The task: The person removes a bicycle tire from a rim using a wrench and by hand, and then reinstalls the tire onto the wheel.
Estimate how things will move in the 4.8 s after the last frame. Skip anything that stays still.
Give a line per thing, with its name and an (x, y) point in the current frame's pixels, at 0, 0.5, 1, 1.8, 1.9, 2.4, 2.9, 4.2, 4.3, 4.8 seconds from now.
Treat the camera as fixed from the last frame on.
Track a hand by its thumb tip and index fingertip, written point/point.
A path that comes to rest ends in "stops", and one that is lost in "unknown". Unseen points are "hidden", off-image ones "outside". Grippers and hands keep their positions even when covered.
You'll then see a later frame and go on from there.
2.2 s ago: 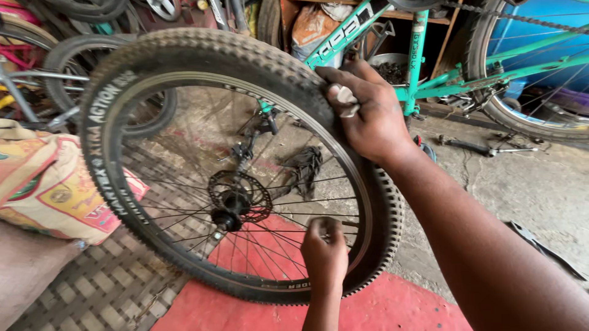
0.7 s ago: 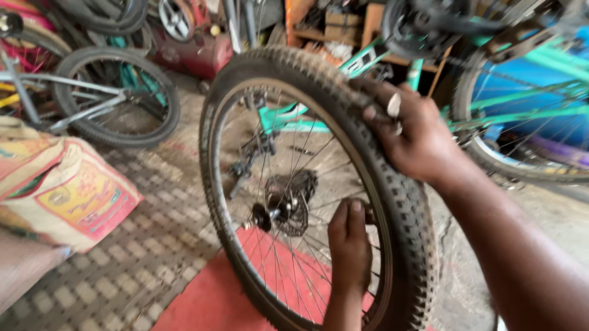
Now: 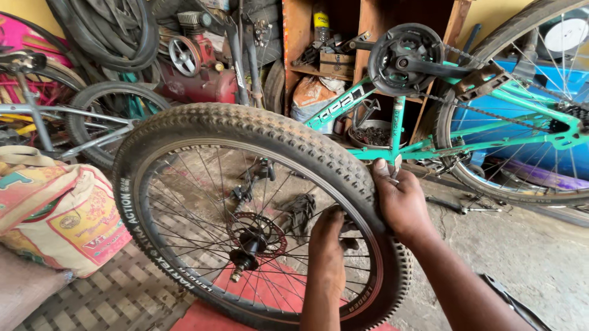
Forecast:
small metal wrench: (396, 167) (403, 170) stops
left hand: (334, 213)/(342, 204) (337, 210)/(345, 207) (332, 206)/(345, 208) (330, 205)/(352, 211) (327, 207)/(337, 208) (321, 209)/(333, 201) (318, 212)/(330, 206) (319, 210)/(329, 209) stops

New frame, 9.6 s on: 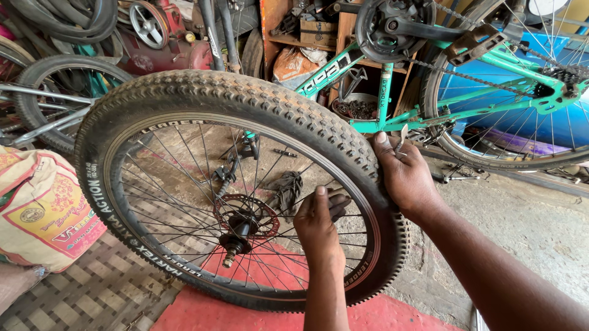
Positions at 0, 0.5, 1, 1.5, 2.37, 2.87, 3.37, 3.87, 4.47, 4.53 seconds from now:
bicycle wheel with knobby black tire: (241, 195) (239, 196) (251, 226) (249, 244) (313, 218) (340, 208) (254, 258) (269, 262) (265, 275) (266, 274)
small metal wrench: (402, 139) (404, 140) (418, 127) (440, 100) hidden hidden hidden hidden hidden hidden
metal tire lever: hidden hidden hidden hidden hidden hidden (544, 144) (391, 158) (355, 151) (358, 146)
metal tire lever: hidden hidden hidden hidden hidden hidden (550, 150) (397, 164) (358, 160) (360, 155)
left hand: (320, 188)/(332, 189) (307, 194)/(316, 199) (382, 88)/(370, 92) (392, 105)/(378, 133) unknown
right hand: (379, 134)/(363, 153) (382, 136)/(364, 155) (386, 135)/(377, 134) (393, 130)/(405, 121) unknown

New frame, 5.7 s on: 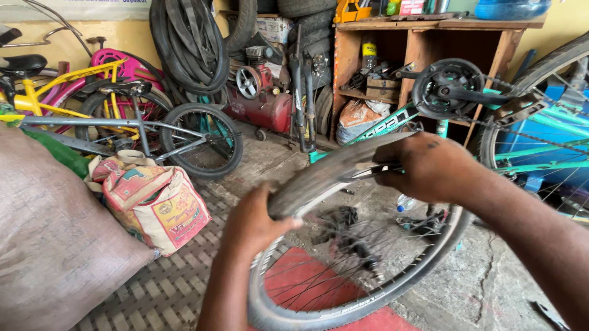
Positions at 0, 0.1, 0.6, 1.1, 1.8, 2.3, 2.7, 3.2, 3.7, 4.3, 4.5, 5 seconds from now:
bicycle wheel with knobby black tire: (357, 237) (365, 237) (375, 236) (374, 230) (376, 225) (374, 222) (364, 225) (352, 227) (350, 227) (352, 227) (350, 227) (349, 220)
metal tire lever: (375, 171) (378, 175) (376, 173) (368, 184) (361, 196) (361, 194) (349, 211) (339, 222) (340, 223) (346, 224) (341, 223) (329, 223)
metal tire lever: (382, 172) (385, 172) hidden hidden hidden hidden hidden hidden hidden hidden (376, 154) (362, 178)
left hand: (300, 223)/(278, 181) (310, 221)/(288, 186) (329, 201)/(315, 186) (328, 200)/(312, 184) (326, 204)/(305, 179) (325, 202)/(305, 179) (339, 200)/(315, 154) (326, 208)/(303, 164) (329, 208)/(305, 169) (334, 208)/(310, 172) (329, 209)/(304, 171) (322, 207)/(298, 171)
right hand: (374, 182)/(372, 164) (380, 183)/(379, 169) (386, 181)/(377, 170) (376, 171)/(378, 171) (364, 206)/(367, 201) (360, 204)/(363, 193) (345, 216)/(344, 203) (402, 174)/(396, 165) (399, 148)/(386, 147) (388, 149)/(388, 137) (389, 156)/(379, 131) (361, 186)/(356, 187)

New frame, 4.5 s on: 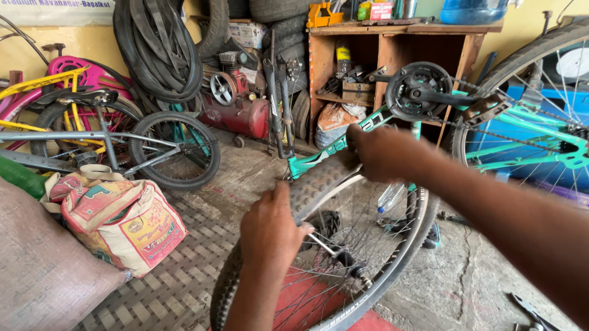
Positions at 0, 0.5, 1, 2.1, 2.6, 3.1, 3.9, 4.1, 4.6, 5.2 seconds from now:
bicycle wheel with knobby black tire: (331, 248) (331, 241) (339, 243) (339, 240) (336, 238) (341, 240) (376, 232) (380, 230) (359, 244) (386, 232)
metal tire lever: (321, 244) (309, 245) (312, 247) (310, 253) (302, 253) (307, 248) hidden hidden hidden hidden
metal tire lever: (357, 168) (344, 192) (378, 195) (391, 157) (372, 177) (343, 230) (374, 203) (393, 193) (378, 203) (420, 176)
left hand: (309, 229)/(281, 188) (302, 227)/(275, 189) (303, 228)/(275, 186) (304, 232)/(280, 193) (299, 226)/(276, 189) (305, 217)/(284, 183) (313, 250)/(283, 209) (315, 244)/(292, 213) (328, 204)/(308, 163) (320, 233)/(285, 201)
right hand: (370, 171)/(360, 144) (343, 202)/(339, 202) (393, 196)/(391, 190) (396, 155)/(394, 151) (375, 187)/(371, 186) (348, 221)/(340, 225) (370, 210)/(368, 207) (385, 193)/(380, 189) (373, 202)/(376, 209) (412, 178)/(405, 187)

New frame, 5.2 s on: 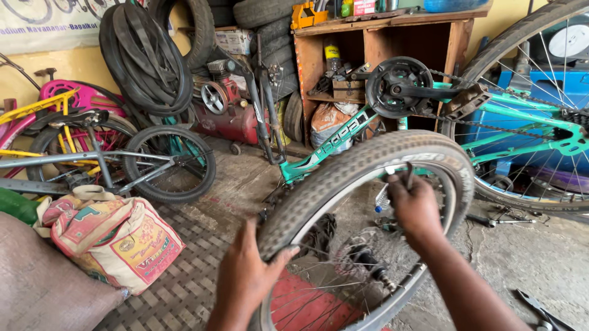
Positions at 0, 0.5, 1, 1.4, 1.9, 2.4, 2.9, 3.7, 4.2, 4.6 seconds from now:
bicycle wheel with knobby black tire: (361, 239) (352, 242) (371, 230) (370, 231) (360, 231) (357, 237) (363, 235) (354, 243) (363, 239) (371, 240)
metal tire lever: (398, 177) (340, 221) (409, 168) (377, 188) (361, 199) (413, 166) (326, 221) (367, 188) (358, 199) (365, 201)
left hand: (293, 244)/(258, 213) (327, 218)/(298, 179) (301, 267)/(270, 215) (301, 239)/(286, 208) (322, 219)/(300, 176) (304, 231)/(281, 199) (305, 202)/(292, 176) (287, 222)/(262, 192) (309, 236)/(276, 190) (305, 233)/(296, 215)
right hand: (389, 180)/(384, 189) (335, 223)/(332, 210) (391, 167)/(384, 177) (368, 185)/(369, 193) (349, 196)/(342, 206) (389, 166)/(385, 179) (319, 222)/(317, 232) (355, 186)/(348, 200) (343, 197)/(342, 209) (362, 223)/(364, 233)

